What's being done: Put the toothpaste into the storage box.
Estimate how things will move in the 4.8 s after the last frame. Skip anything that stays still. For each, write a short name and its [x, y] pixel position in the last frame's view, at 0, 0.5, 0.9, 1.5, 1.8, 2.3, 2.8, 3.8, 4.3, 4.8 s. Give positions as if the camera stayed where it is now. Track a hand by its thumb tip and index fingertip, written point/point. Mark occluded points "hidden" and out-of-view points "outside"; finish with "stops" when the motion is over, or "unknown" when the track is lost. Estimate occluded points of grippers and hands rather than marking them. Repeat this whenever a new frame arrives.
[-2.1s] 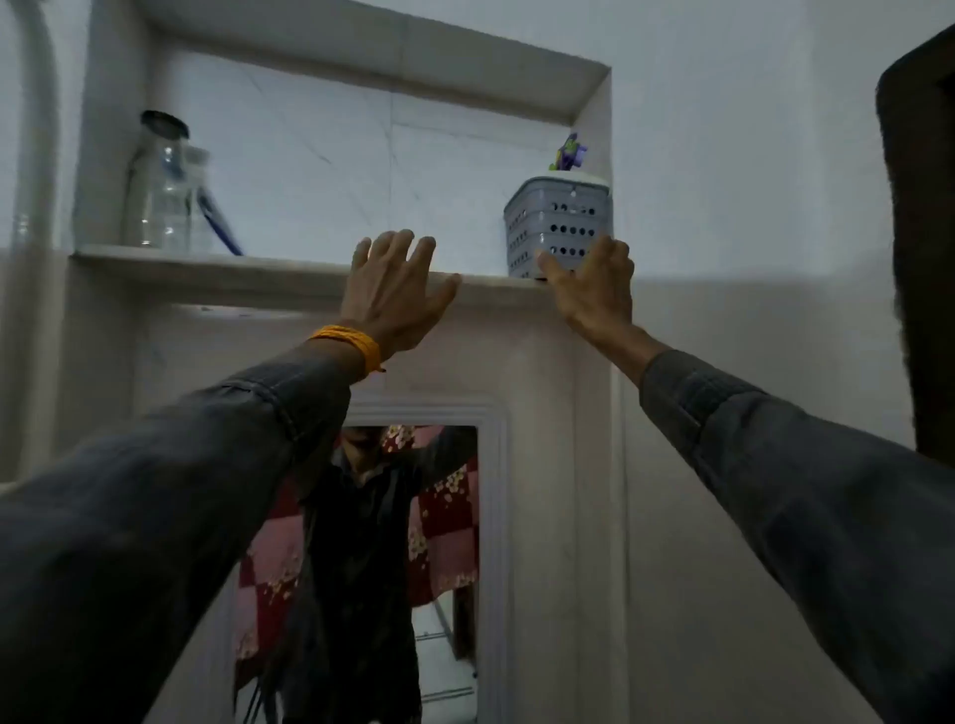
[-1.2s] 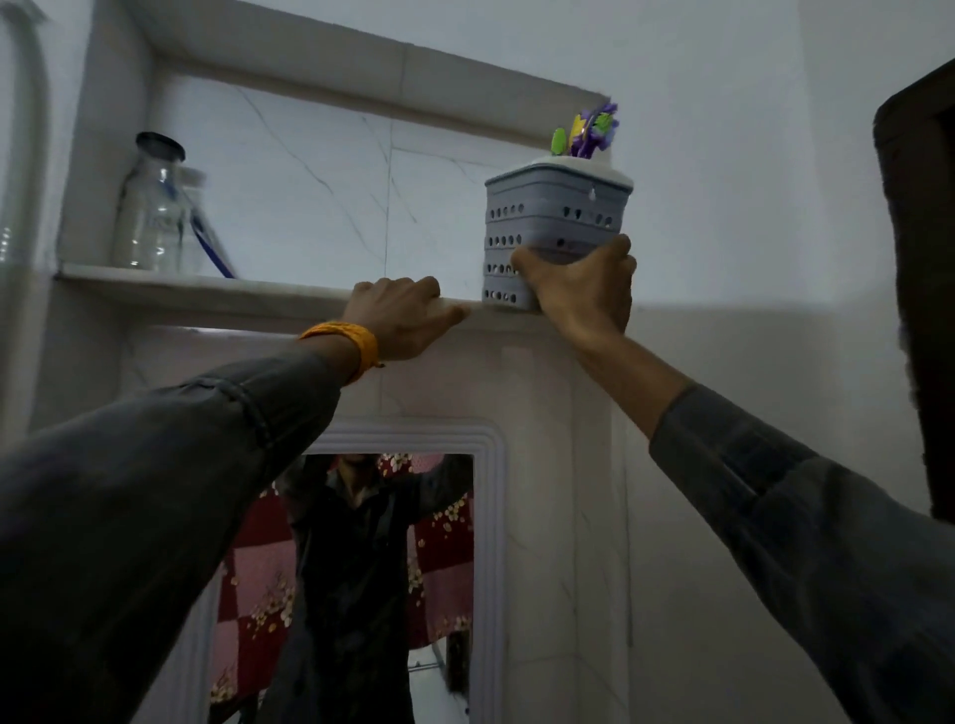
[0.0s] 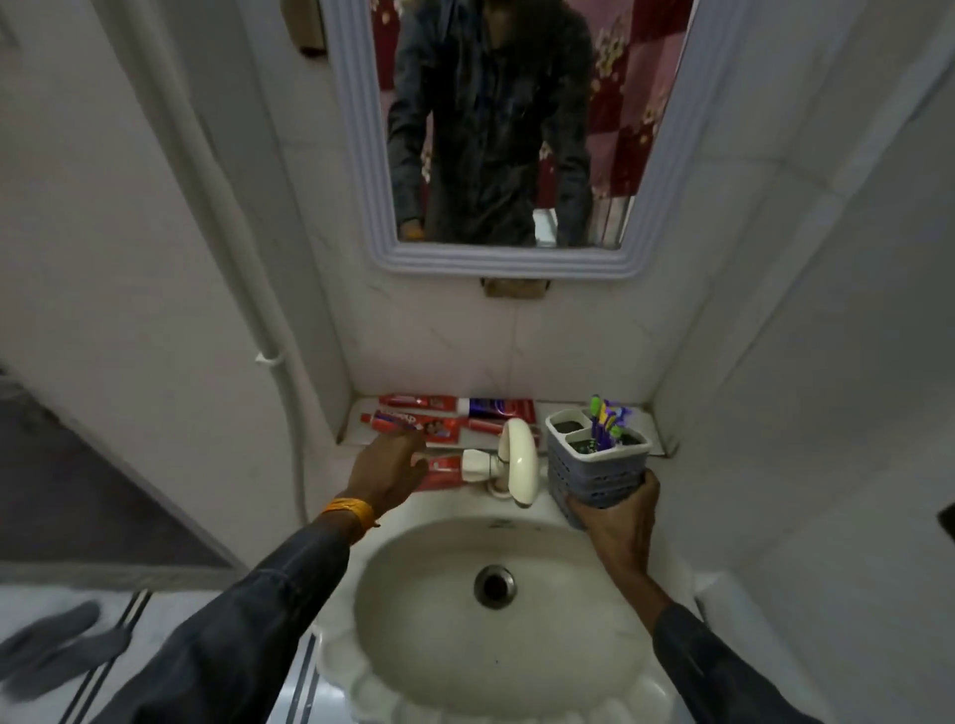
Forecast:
red and purple toothpaste tube: [497, 408] [497, 408] [512, 407] [546, 360] [577, 417] hidden hidden hidden hidden hidden
slim red toothpaste tube: [491, 427] [491, 427] [491, 427] [491, 427] [491, 427] [491, 427] [507, 423] [561, 384] [577, 403] [563, 412]
left hand: [428, 461]/[426, 449] [475, 409]/[470, 400] [500, 414]/[493, 403] [563, 377]/[546, 364] [573, 396]/[569, 392] [504, 405]/[503, 405] [489, 440]/[489, 414] [558, 418]/[560, 398] [497, 401]/[501, 396] [442, 421]/[440, 418]
right hand: [558, 504]/[632, 468] [556, 507]/[622, 470] [554, 503]/[621, 472] [555, 497]/[610, 457] [556, 489]/[619, 450] [552, 489]/[621, 458] [553, 501]/[624, 466] [554, 486]/[625, 457] [553, 499]/[627, 463] [552, 495]/[621, 457]

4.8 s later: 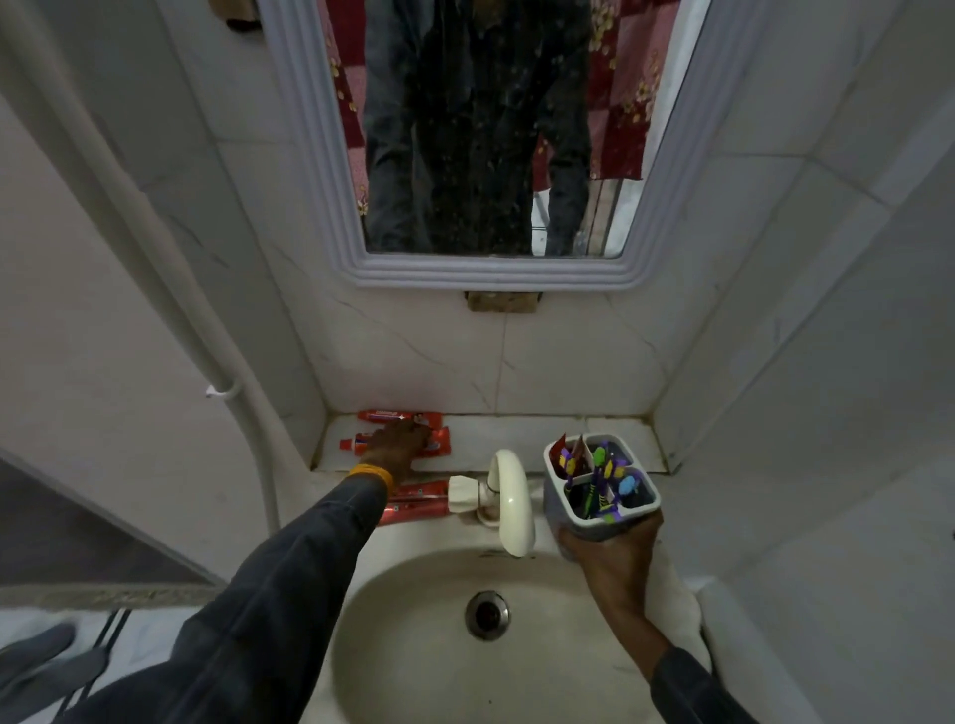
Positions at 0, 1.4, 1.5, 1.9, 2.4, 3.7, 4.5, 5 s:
gray perforated storage box with toothbrushes: [598, 487] [546, 497] [553, 496] [603, 486] stops
orange-red Colgate toothpaste tube: [400, 442] [543, 458] [547, 458] hidden hidden hidden hidden hidden
long red toothpaste tube: [419, 491] hidden hidden [428, 490] [414, 461] [601, 430] [604, 435] [610, 434]
red toothpaste tube: [415, 511] [415, 511] [415, 511] [415, 511] [415, 511] [415, 511] [405, 465] [622, 400]
left hand: [426, 444]/[424, 439] [548, 431]/[544, 431] [543, 407]/[537, 406] [422, 508]/[416, 498] [432, 457]/[411, 445] [544, 390]/[543, 388] [416, 474]/[413, 451] [626, 405]/[610, 389]
right hand: [547, 529]/[621, 484] [502, 552]/[570, 499] [507, 544]/[579, 495] [553, 534]/[628, 492] [550, 532]/[620, 486] [548, 533]/[619, 484] [548, 539]/[614, 487] [548, 540]/[617, 491]

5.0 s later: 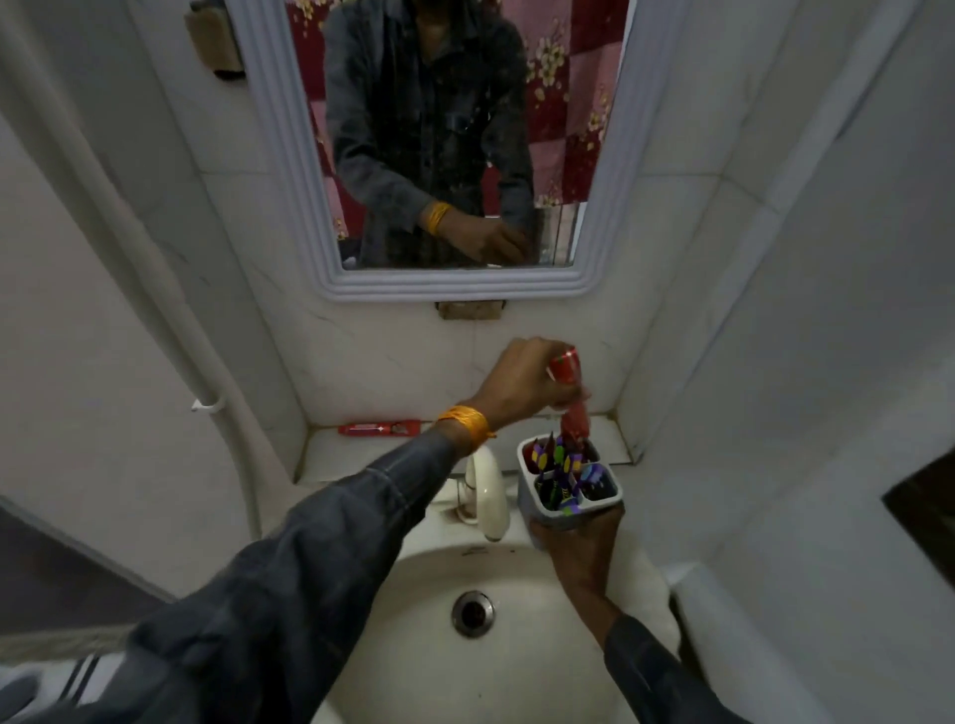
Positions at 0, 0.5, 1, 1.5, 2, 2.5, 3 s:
gray perforated storage box with toothbrushes: [569, 479] [572, 490] [571, 486] [571, 488] [572, 493] [570, 472] [607, 398]
long red toothpaste tube: [575, 425] [575, 431] [575, 436] [575, 433] [573, 428] [570, 422] [615, 351]
red toothpaste tube: [566, 373] [608, 486] hidden hidden hidden hidden hidden
small red toothpaste tube: [380, 428] [380, 428] [392, 425] [410, 400] [615, 415] hidden hidden
left hand: [583, 393]/[569, 381] [597, 430]/[596, 430] [383, 436]/[386, 419] [421, 404]/[411, 396] [620, 434]/[603, 422] [572, 407]/[559, 388] [542, 387]/[524, 355]
right hand: [524, 528]/[584, 479] [527, 521]/[588, 485] [527, 532]/[580, 482] [526, 535]/[585, 491] [530, 525]/[586, 489] [528, 517]/[592, 473] [566, 429]/[636, 405]

